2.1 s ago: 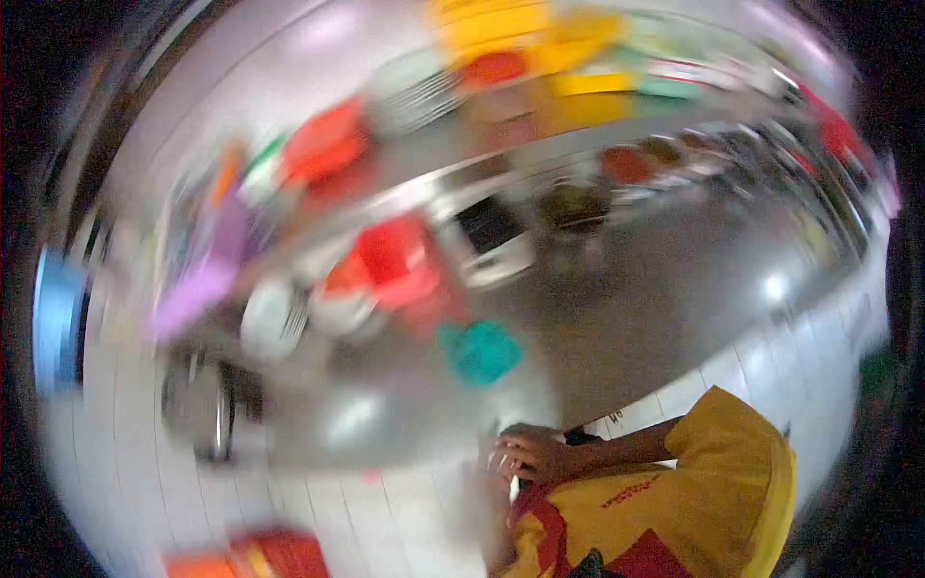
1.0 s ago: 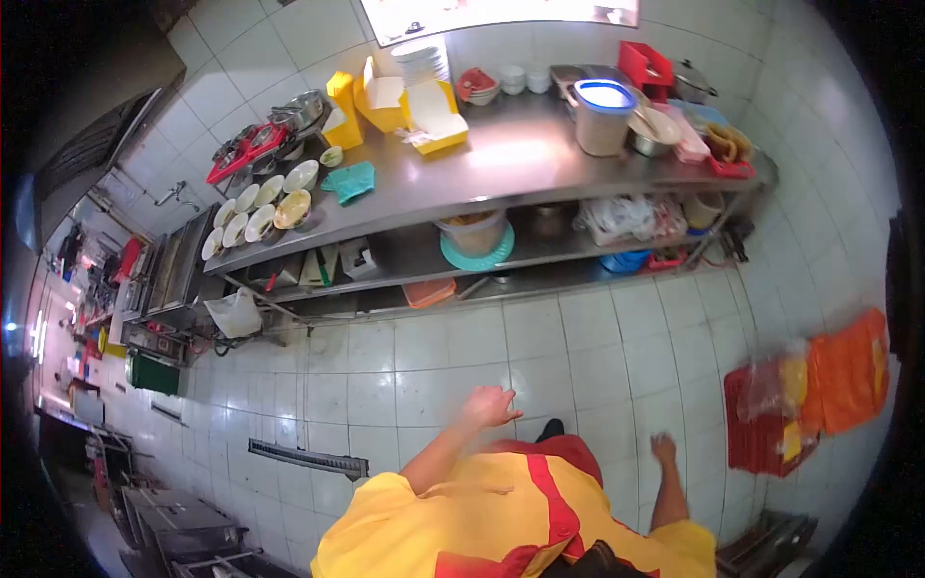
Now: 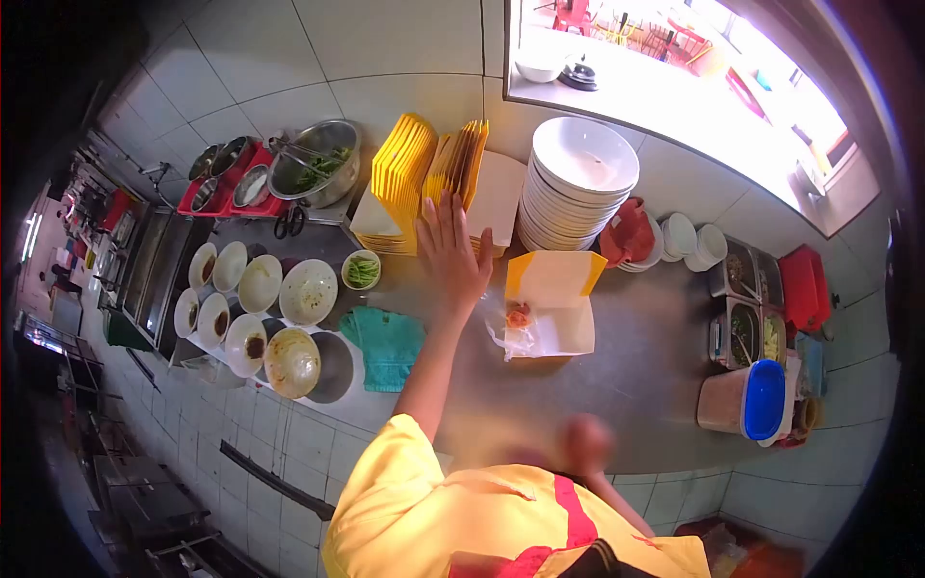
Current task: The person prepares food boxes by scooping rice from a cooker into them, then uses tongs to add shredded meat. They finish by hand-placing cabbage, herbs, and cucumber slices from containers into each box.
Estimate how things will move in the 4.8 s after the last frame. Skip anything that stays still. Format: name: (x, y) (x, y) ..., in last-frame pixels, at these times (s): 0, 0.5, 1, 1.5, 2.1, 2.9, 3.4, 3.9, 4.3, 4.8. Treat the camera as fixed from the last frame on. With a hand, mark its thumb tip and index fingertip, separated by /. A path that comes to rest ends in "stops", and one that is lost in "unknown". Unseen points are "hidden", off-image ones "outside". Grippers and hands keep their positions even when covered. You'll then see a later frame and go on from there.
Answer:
yellow and white paper food box: (474, 181) (486, 174) (555, 249) outside outside hidden hidden hidden hidden hidden
yellow and white paper food box: hidden hidden (622, 323) outside hidden hidden hidden hidden hidden hidden
yellow and white paper food box: hidden hidden (540, 249) outside outside hidden hidden hidden hidden hidden
left hand: (487, 226)/(457, 194) (489, 198)/(479, 175) (568, 346)/(547, 321) outside outside unknown
right hand: (573, 419)/(579, 425) (578, 417)/(584, 421) (599, 445)/(606, 441) outside unknown

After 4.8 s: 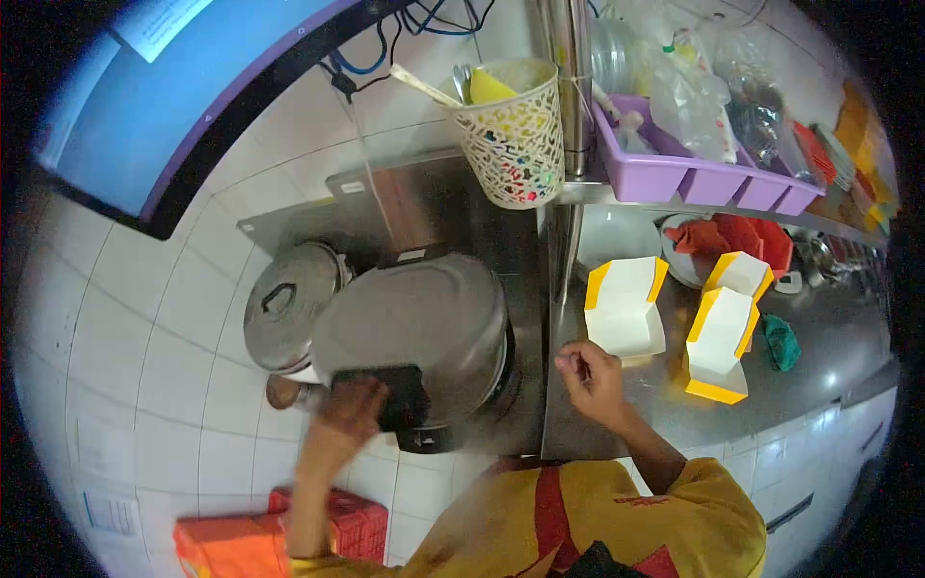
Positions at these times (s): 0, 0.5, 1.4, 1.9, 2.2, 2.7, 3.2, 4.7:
hinged rice cooker lid: (409, 332) (389, 189) (383, 194) stops
small yellow bowl: (491, 90) (427, 218) (361, 379) (435, 314) (435, 328) (433, 355) (432, 387) (403, 353)
white rice paddle: (423, 87) (423, 87) (599, 268) (659, 356) (619, 416) (638, 380) (623, 386) (447, 331)
left hand: (373, 415)/(386, 378) (331, 109)/(321, 97) (343, 362)/(348, 350) (451, 322)/(448, 305) (458, 339)/(448, 325) (464, 386)/(459, 379) (444, 368)/(450, 374) (373, 343)/(394, 328)
right hand: (566, 354)/(568, 350) (481, 54)/(495, 49) (407, 40)/(441, 35) (755, 426)/(754, 406) (673, 443)/(672, 439) (637, 437)/(638, 421) (599, 423)/(598, 409) (441, 326)/(464, 326)

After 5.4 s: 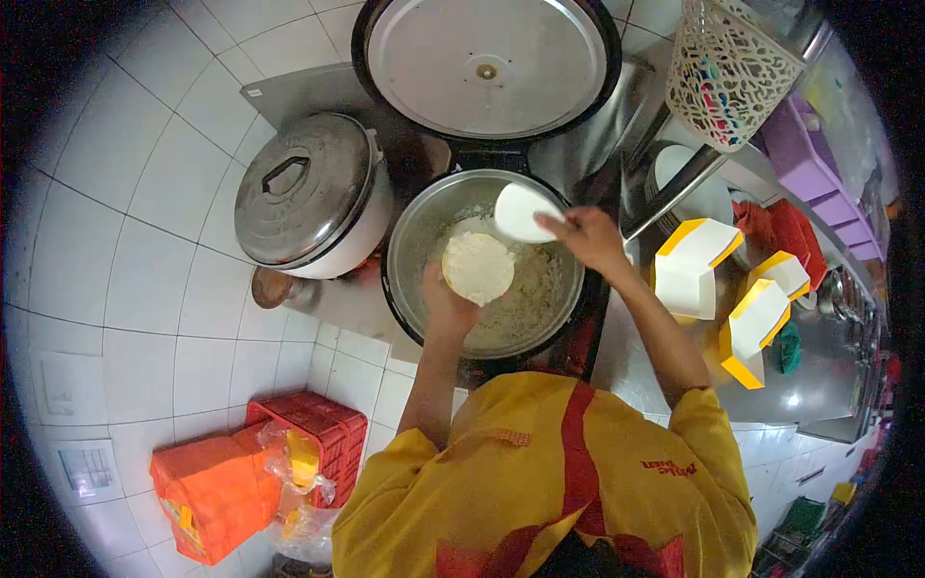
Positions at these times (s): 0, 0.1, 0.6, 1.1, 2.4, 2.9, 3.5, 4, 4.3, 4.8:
small yellow bowl: (477, 267) (474, 261) (482, 268) (485, 275) (507, 282) (509, 287) (481, 266) (467, 254) (455, 267) (646, 294)
white rice paddle: (538, 218) (506, 261) (541, 219) (542, 221) (476, 232) (494, 206) (540, 228) (521, 279) (521, 292) (746, 373)
left hand: (443, 250)/(472, 234) (448, 249)/(475, 232) (466, 258)/(476, 240) (489, 274)/(491, 252) (479, 253)/(500, 249) (485, 261)/(510, 256) (451, 254)/(478, 238) (474, 252)/(473, 234) (443, 275)/(453, 253) (642, 281)/(641, 269)
right hand: (537, 221)/(563, 233) (517, 252)/(541, 260) (541, 224)/(563, 232) (536, 226)/(564, 234) (487, 230)/(516, 219) (495, 224)/(512, 200) (533, 239)/(555, 253) (533, 283)/(548, 279) (530, 298)/(544, 283) (751, 379)/(741, 394)

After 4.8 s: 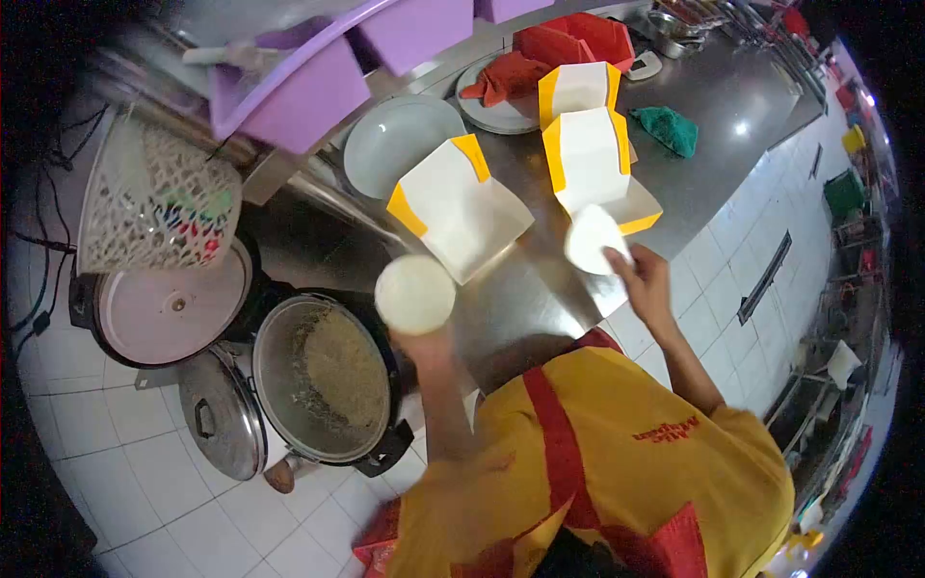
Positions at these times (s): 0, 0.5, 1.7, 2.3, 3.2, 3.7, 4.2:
small yellow bowl: (415, 295) (494, 204) hidden hidden hidden (380, 389) (306, 408)
white rice paddle: (600, 244) (671, 240) (512, 342) (495, 347) (474, 351) (475, 353) (326, 399)
left hand: (389, 300)/(396, 276) (501, 198)/(490, 183) (372, 342)/(360, 331) (400, 381)/(402, 372) (403, 381)/(397, 369) (367, 372)/(377, 369) (332, 407)/(306, 384)
right hand: (607, 250)/(619, 264) (676, 243)/(693, 268) (516, 343)/(540, 365) (500, 346)/(524, 367) (479, 348)/(495, 365) (480, 354)/(498, 370) (324, 402)/(346, 387)

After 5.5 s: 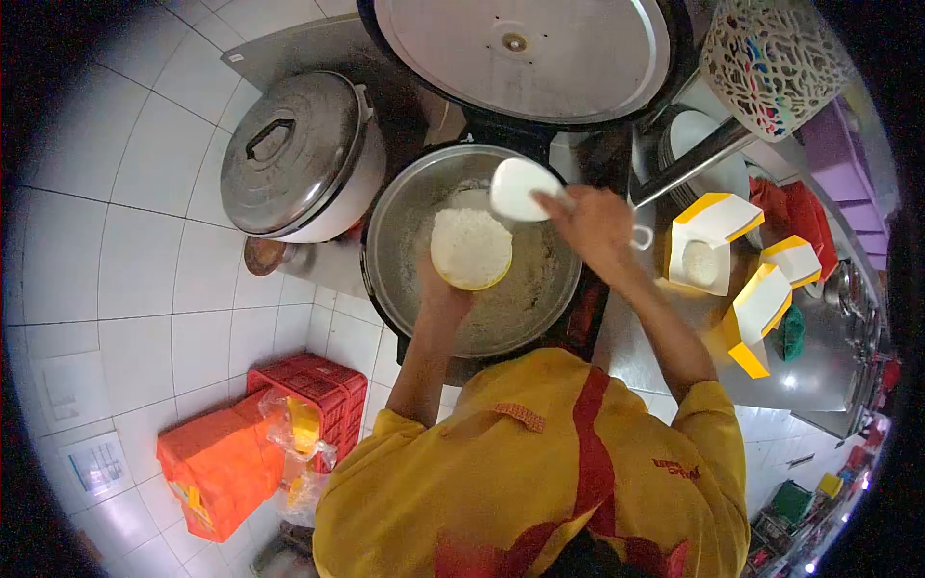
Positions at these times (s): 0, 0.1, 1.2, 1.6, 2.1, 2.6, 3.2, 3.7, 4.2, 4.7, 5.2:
yellow and white paper food box: (754, 318) (754, 318) (754, 318) (754, 318) (754, 318) (754, 318) (754, 318) (739, 331) (739, 331) (743, 326) (759, 341)
small yellow bowl: (471, 250) (467, 248) (474, 259) (472, 259) (462, 254) (444, 236) (474, 267) (734, 367) (753, 356) (757, 356) (478, 385)
white rice paddle: (535, 195) (538, 183) (508, 219) (490, 241) (534, 183) (515, 236) (686, 307) (758, 389) (759, 371) (761, 370) (706, 350)
left hand: (444, 233)/(463, 213) (459, 244)/(464, 215) (491, 263)/(473, 223) (485, 254)/(471, 221) (460, 246)/(463, 222) (453, 240)/(449, 208) (442, 277)/(477, 235) (733, 352)/(742, 344) (763, 337)/(763, 330) (766, 356)/(758, 332) (439, 401)/(447, 366)
right hand: (532, 202)/(570, 212) (535, 194)/(571, 207) (511, 224)/(547, 227) (496, 236)/(537, 239) (524, 191)/(564, 209) (529, 238)/(560, 245) (685, 325)/(695, 323) (741, 379)/(739, 384) (747, 379)/(748, 374) (751, 378)/(754, 372) (707, 368)/(715, 350)

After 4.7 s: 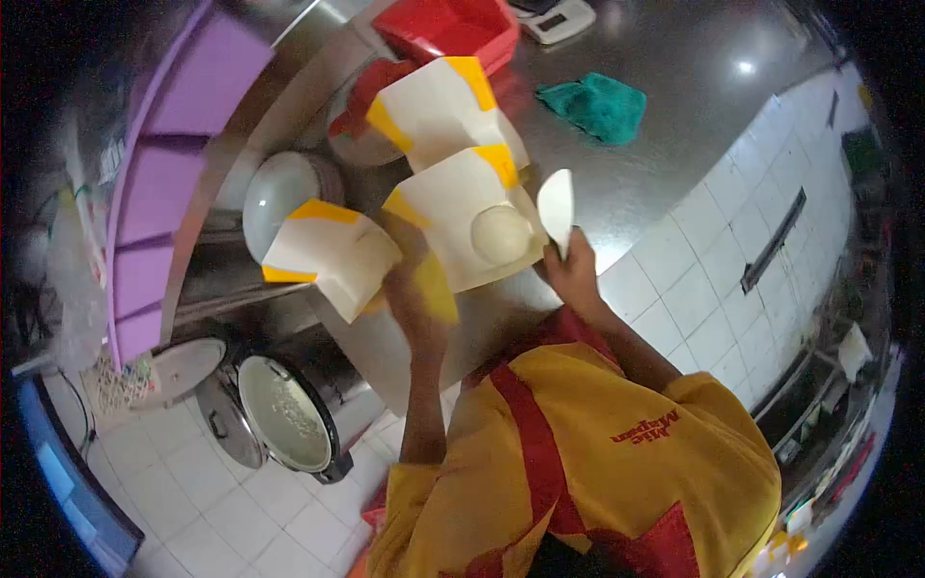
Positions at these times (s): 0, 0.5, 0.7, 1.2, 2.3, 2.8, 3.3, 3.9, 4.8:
small yellow bowl: (432, 289) (302, 483) (280, 453) hidden hidden (301, 398) (244, 419) (257, 428) (264, 430)
white rice paddle: (558, 212) (388, 344) (323, 375) (305, 403) (335, 399) (298, 401) (250, 414) (242, 397) (258, 431)
left hand: (431, 283)/(419, 257) (284, 502)/(289, 483) (272, 458)/(265, 451) (302, 378)/(289, 369) (319, 405)/(326, 395) (283, 382)/(296, 376) (228, 421)/(229, 402) (238, 424)/(243, 412) (244, 428)/(246, 411)
right hand: (547, 242)/(552, 225) (404, 356)/(396, 334) (341, 393)/(335, 373) (309, 425)/(318, 410) (334, 417)/(347, 409) (301, 422)/(309, 407) (253, 417)/(270, 428) (241, 393)/(256, 400) (254, 435)/(273, 417)

